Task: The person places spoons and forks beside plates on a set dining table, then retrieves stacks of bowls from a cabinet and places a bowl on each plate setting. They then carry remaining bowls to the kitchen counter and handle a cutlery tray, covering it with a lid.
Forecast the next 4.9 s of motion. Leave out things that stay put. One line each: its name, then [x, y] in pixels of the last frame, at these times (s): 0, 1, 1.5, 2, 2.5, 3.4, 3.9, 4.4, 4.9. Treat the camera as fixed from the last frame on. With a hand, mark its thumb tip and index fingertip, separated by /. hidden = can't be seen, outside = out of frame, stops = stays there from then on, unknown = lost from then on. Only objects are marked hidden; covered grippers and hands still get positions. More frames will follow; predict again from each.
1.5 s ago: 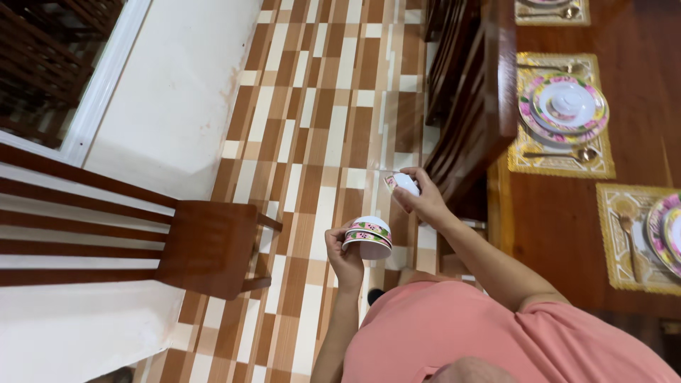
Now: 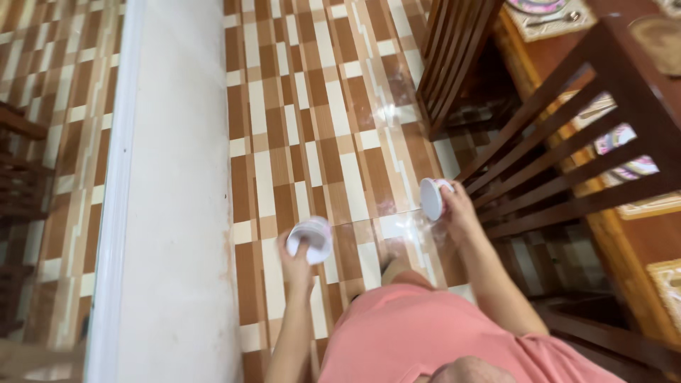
stack of floral bowls: [310, 240] [294, 47] outside outside outside outside outside outside outside
white floral bowl: [435, 198] [382, 9] outside outside outside outside outside outside outside
left hand: [306, 239]/[293, 230] [288, 44]/[285, 39] outside outside outside outside outside outside outside
right hand: [445, 189]/[440, 185] outside outside outside outside outside outside outside outside

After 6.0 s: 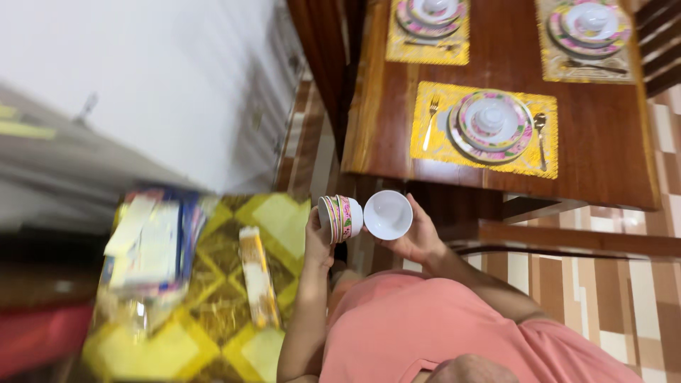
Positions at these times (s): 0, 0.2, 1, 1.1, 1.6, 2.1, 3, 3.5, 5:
stack of floral bowls: [339, 218] [340, 178] [381, 98] [375, 77] outside outside outside outside outside
white floral bowl: [388, 215] [383, 186] [417, 147] [417, 138] [381, 56] [355, 2] outside outside outside
left hand: [334, 212]/[332, 205] [335, 173]/[337, 163] [375, 93]/[383, 78] [372, 71]/[378, 56] outside outside outside outside outside
right hand: [411, 194]/[378, 199] [409, 172]/[377, 170] [450, 148]/[425, 134] [448, 140]/[424, 123] [409, 57]/[390, 44] outside outside outside outside

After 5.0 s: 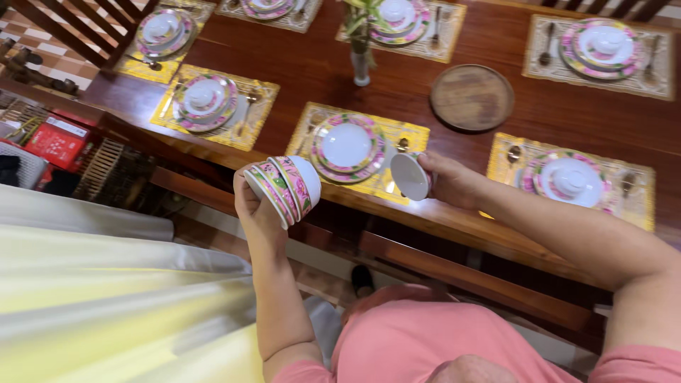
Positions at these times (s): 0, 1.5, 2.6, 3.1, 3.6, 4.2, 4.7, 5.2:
stack of floral bowls: [283, 189] [264, 175] [607, 313] [649, 328] outside outside outside outside
white floral bowl: [412, 176] [347, 143] [347, 143] [347, 143] [347, 143] hidden hidden hidden
left hand: [273, 176]/[263, 165] [250, 167]/[237, 157] [592, 288]/[607, 267] [633, 299]/[658, 279] outside outside outside outside
right hand: [423, 156]/[403, 165] [345, 105]/[345, 90] outside outside outside outside outside outside

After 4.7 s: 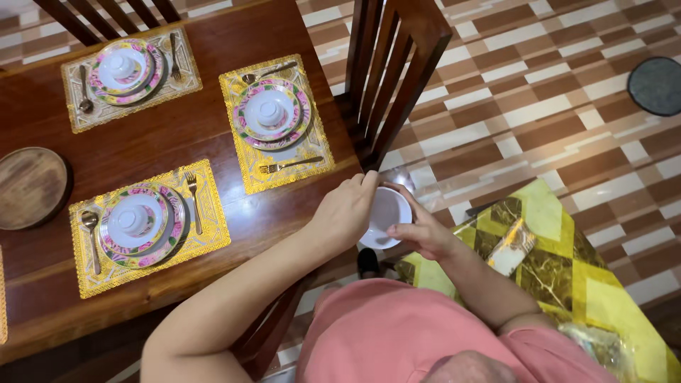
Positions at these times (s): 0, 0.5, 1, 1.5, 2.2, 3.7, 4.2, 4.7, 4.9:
stack of floral bowls: [384, 217] [421, 176] [443, 152] [501, 66] [573, 80] outside outside outside outside
left hand: [365, 203]/[372, 184] [381, 168]/[369, 168] [414, 168]/[401, 157] [480, 90]/[472, 99] [539, 76]/[517, 100] outside outside outside outside
right hand: [392, 230]/[380, 185] [430, 192]/[422, 168] [450, 168]/[445, 147] [505, 82]/[497, 68] [570, 95]/[560, 88] outside outside outside outside

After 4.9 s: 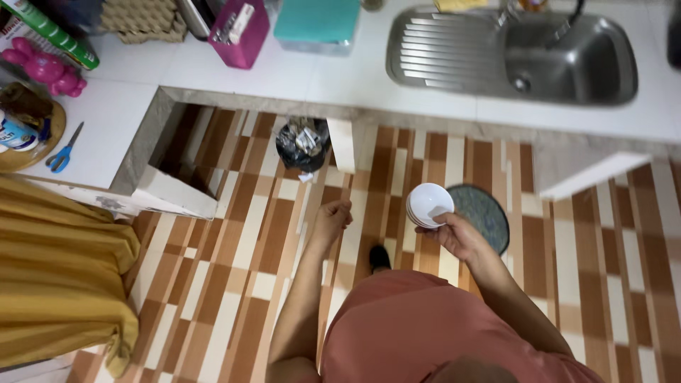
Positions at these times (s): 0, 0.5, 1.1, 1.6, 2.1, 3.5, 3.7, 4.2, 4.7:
stack of floral bowls: [430, 205] [394, 121] [363, 88] [364, 78] [366, 70] stops
teal plastic lid: [317, 19] [317, 19] [317, 19] [318, 15] [322, 17] outside outside outside outside
left hand: [349, 203]/[354, 211] [323, 125]/[320, 119] [297, 54]/[302, 39] [294, 42]/[301, 32] [301, 51]/[311, 39] outside outside [308, 49]/[340, 16] [320, 24]/outside
right hand: [438, 215]/[426, 205] [401, 131]/[396, 129] [367, 94]/[371, 96] [370, 82]/[375, 86] [387, 84]/[396, 88] [336, 62]/[335, 60] [335, 60]/[334, 57] [332, 49]/[331, 46] [313, 48]/[318, 34]

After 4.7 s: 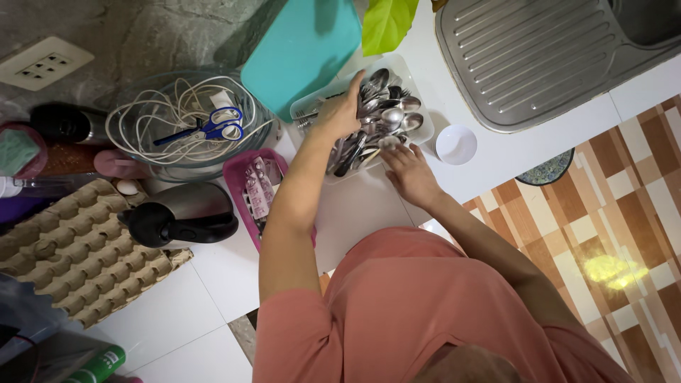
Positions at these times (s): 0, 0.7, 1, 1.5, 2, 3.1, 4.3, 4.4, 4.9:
clear plastic cutlery container: [363, 119] [363, 115] [368, 121] [376, 135] [373, 137] [368, 133] stops
bunch of metal spoons and forks: [372, 119] [375, 115] [379, 119] [384, 136] [383, 138] [385, 142] [368, 131] [367, 131] [366, 118]
left hand: [354, 120]/[360, 65] [361, 135]/[357, 87] [368, 148]/[372, 111] [388, 164]/[388, 123] [362, 126]/[351, 92] [379, 176]/[359, 137] [364, 162]/[351, 126] [365, 162]/[354, 133] [354, 149]/[346, 121]
right hand: [388, 172]/[381, 150] [389, 168]/[375, 146] [393, 167]/[383, 152] [397, 171]/[397, 155] [392, 172]/[396, 150] [390, 174]/[409, 138] [364, 144]/[362, 138] [360, 144]/[359, 144] [358, 138]/[351, 133]

